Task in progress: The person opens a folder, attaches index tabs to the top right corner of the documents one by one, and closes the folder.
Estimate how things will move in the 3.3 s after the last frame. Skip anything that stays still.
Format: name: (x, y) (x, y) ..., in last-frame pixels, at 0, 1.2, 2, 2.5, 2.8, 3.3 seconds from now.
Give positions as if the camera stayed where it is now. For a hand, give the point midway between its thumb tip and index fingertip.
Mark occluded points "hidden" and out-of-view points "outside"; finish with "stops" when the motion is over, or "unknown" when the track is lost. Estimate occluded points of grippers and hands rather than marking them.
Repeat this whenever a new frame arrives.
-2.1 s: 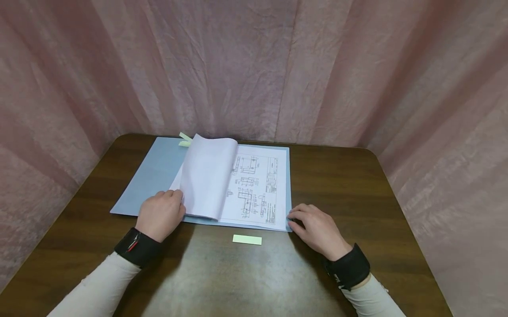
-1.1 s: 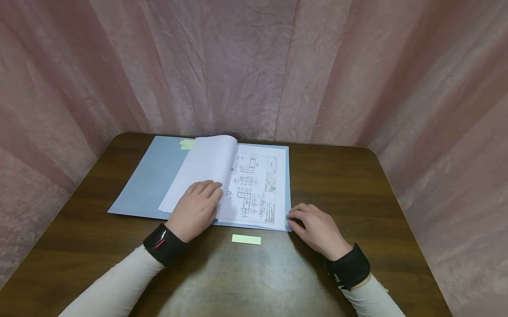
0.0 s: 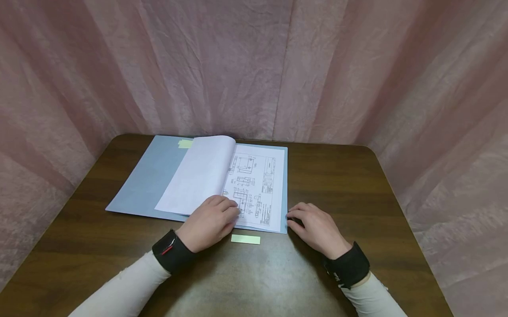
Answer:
pad of green index tabs: (245, 239) (245, 239) (246, 237) (248, 234) (253, 220) hidden
left hand: (235, 219) (236, 231) (236, 238) (237, 234) (240, 221) unknown

